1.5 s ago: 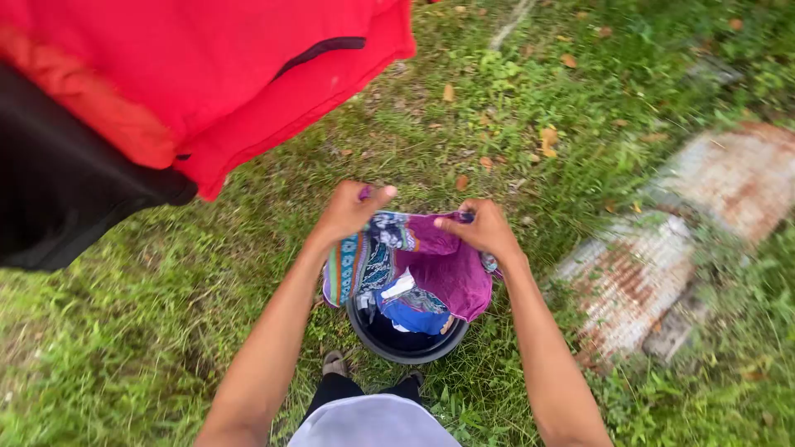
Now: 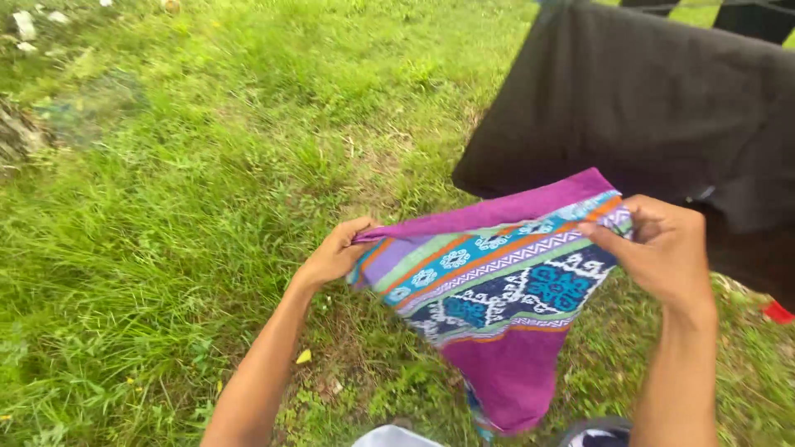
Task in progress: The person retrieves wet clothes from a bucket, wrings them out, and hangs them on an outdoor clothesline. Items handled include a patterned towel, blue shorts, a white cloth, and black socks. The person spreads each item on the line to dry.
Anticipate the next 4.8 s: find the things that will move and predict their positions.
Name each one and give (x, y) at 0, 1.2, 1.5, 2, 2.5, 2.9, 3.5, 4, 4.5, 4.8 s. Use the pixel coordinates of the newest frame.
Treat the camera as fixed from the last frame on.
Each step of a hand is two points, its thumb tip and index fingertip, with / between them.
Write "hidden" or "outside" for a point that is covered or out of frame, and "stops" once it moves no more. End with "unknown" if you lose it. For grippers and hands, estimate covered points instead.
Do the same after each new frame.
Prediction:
purple patterned garment: (503, 298) (390, 179) (394, 241) (425, 203) (361, 202) (363, 238) (355, 178) (342, 208) (349, 172) (356, 172)
left hand: (383, 243)/(388, 248) outside outside/(209, 4) (316, 193)/(328, 177) outside (200, 55)/(186, 75) (160, 21)/(165, 27) (206, 51)/(188, 47) (214, 77)/(212, 78) (206, 68)/(200, 68)
right hand: (583, 227)/(594, 220) (613, 2)/outside (513, 142)/(517, 148) (523, 164)/(522, 158) (535, 173)/(530, 170) (517, 192)/(528, 181) (504, 181)/(512, 189) (504, 188)/(508, 184) (512, 186)/(515, 182) (552, 136)/(560, 121)

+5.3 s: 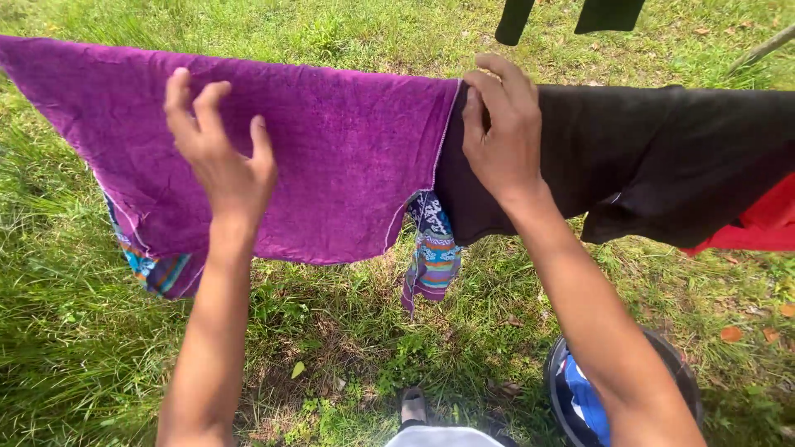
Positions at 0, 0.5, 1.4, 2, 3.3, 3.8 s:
blue shorts with white pockets: (584, 397) (584, 397) (584, 397) (584, 397) (630, 396) (659, 369)
left hand: (255, 120)/(225, 88) (556, 278)/(578, 263) (561, 391)/(568, 382) (587, 387)/(595, 373) (631, 374)/(627, 369) (657, 359)/(646, 367)
right hand: (477, 91)/(465, 77) (606, 291)/(616, 271) (628, 433)/(632, 430) (600, 429)/(633, 410) (653, 424)/(649, 417) (626, 391)/(655, 398)

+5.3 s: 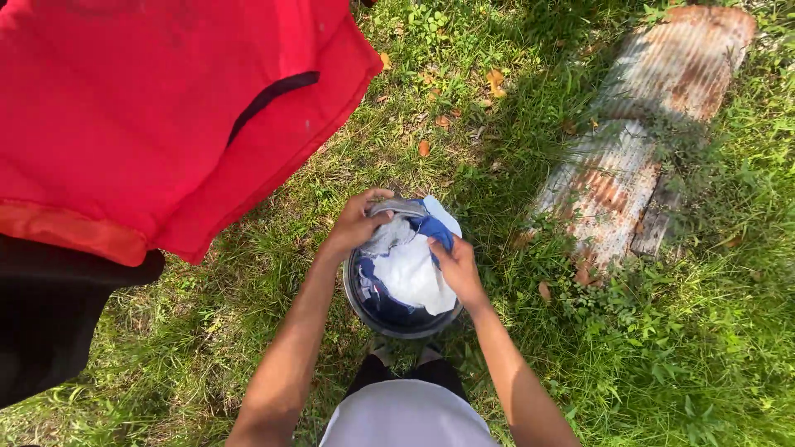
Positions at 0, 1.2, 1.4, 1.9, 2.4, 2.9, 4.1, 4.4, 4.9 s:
blue shorts with white pockets: (412, 255) (417, 276) (409, 277) (397, 271) (383, 240) (396, 263) (355, 199) (370, 223) (419, 221)
left hand: (391, 221)/(394, 197) (384, 233)/(396, 218) (414, 238)/(436, 214) (364, 251)/(402, 221) (348, 210)/(352, 200) (347, 242)/(360, 233) (330, 188)/(312, 138) (287, 188)/(274, 171) (285, 146)/(277, 177)
right hand: (432, 241)/(431, 251) (452, 267)/(441, 256) (422, 283)/(422, 211) (429, 243)/(434, 229) (437, 226)/(450, 239) (454, 208)/(457, 203) (417, 223)/(411, 214) (486, 190)/(486, 200) (572, 203)/(579, 204)

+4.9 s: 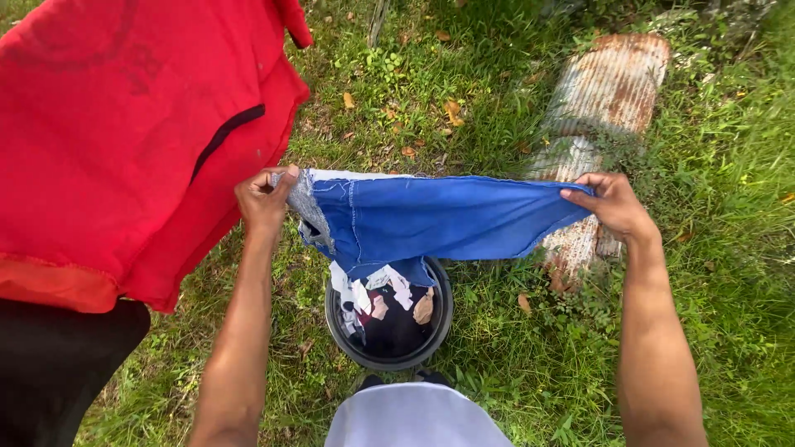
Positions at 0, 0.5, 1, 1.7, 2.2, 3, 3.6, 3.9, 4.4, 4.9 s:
blue shorts with white pockets: (422, 220) (446, 213) (446, 206) (475, 247) (409, 253) (414, 222) (418, 228) (423, 231) (387, 228) (404, 232)
left hand: (293, 165)/(287, 193) (320, 157)/(321, 154) (308, 123)/(315, 130) (459, 166)/(457, 192) (416, 149)/(414, 174) (315, 149)/(330, 185) (416, 189)/(390, 119) (439, 187)/(444, 167) (320, 138)/(306, 170) (310, 170)/(321, 202)
right hand: (561, 194)/(568, 194) (605, 161)/(599, 176) (636, 160)/(622, 187) (464, 181)/(476, 151) (435, 232)/(432, 237) (494, 133)/(486, 179) (453, 151)/(462, 190) (434, 187)/(425, 165) (436, 229)/(438, 231) (478, 177)/(490, 211)

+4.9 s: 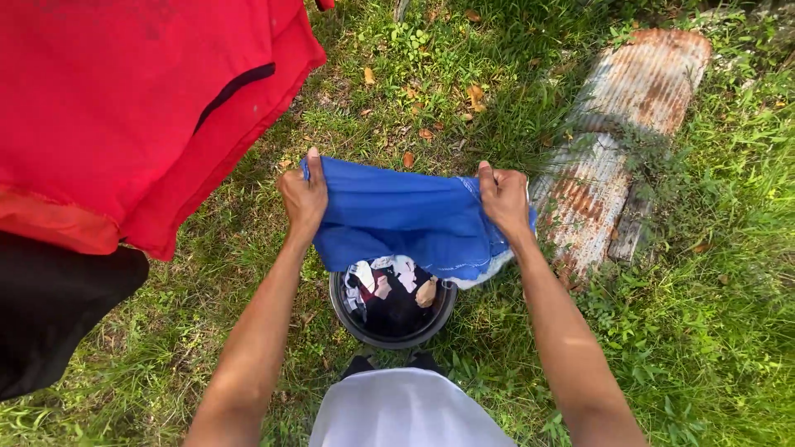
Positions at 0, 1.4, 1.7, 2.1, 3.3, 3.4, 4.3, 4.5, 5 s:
blue shorts with white pockets: (404, 220) (402, 252) (397, 231) (404, 212) (415, 231) (421, 226) (378, 172) (384, 168) (398, 205)
left hand: (311, 152)/(320, 185) (365, 196)/(362, 194) (361, 204)/(386, 193) (354, 163)/(355, 165) (424, 170)/(421, 167) (416, 148)/(410, 161) (326, 79)/(307, 113) (321, 79)/(303, 114) (346, 99)/(344, 132)
right hand: (479, 170)/(489, 204) (442, 250)/(432, 208) (457, 214)/(466, 200) (483, 170)/(479, 170) (406, 148)/(431, 168) (416, 152)/(417, 129) (483, 161)/(479, 156) (476, 172)/(485, 163) (487, 126)/(484, 152)

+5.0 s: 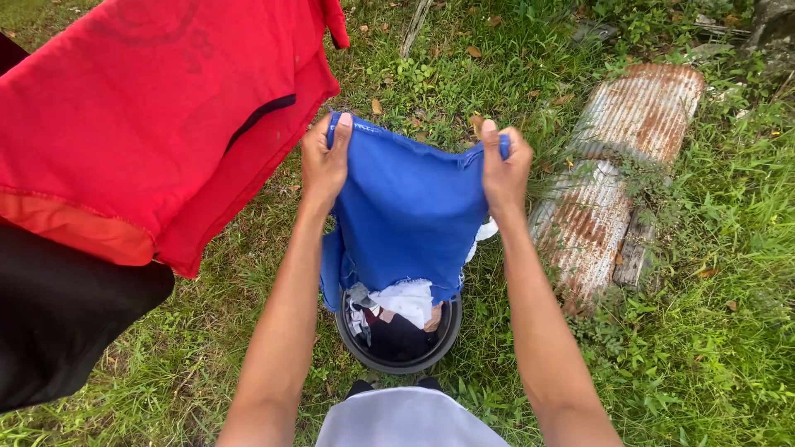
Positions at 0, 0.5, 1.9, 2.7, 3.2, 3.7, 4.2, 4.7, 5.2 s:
blue shorts with white pockets: (404, 211) (405, 210) (329, 234) (349, 230) (308, 216) (441, 229) (396, 184) (279, 317) outside
left hand: (343, 112)/(344, 144) (326, 117)/(334, 157) (285, 161)/(272, 184) (165, 152)/(189, 177) (143, 103)/(143, 149) (437, 280)/(404, 231) (360, 206)/(361, 191) (229, 362)/(209, 329) outside
right hand: (488, 124)/(488, 151) (480, 129)/(474, 158) (435, 264)/(421, 248) (444, 141)/(465, 178) (442, 226)/(453, 229) (420, 143)/(416, 139) (383, 185)/(414, 90) (302, 222)/(292, 214) outside

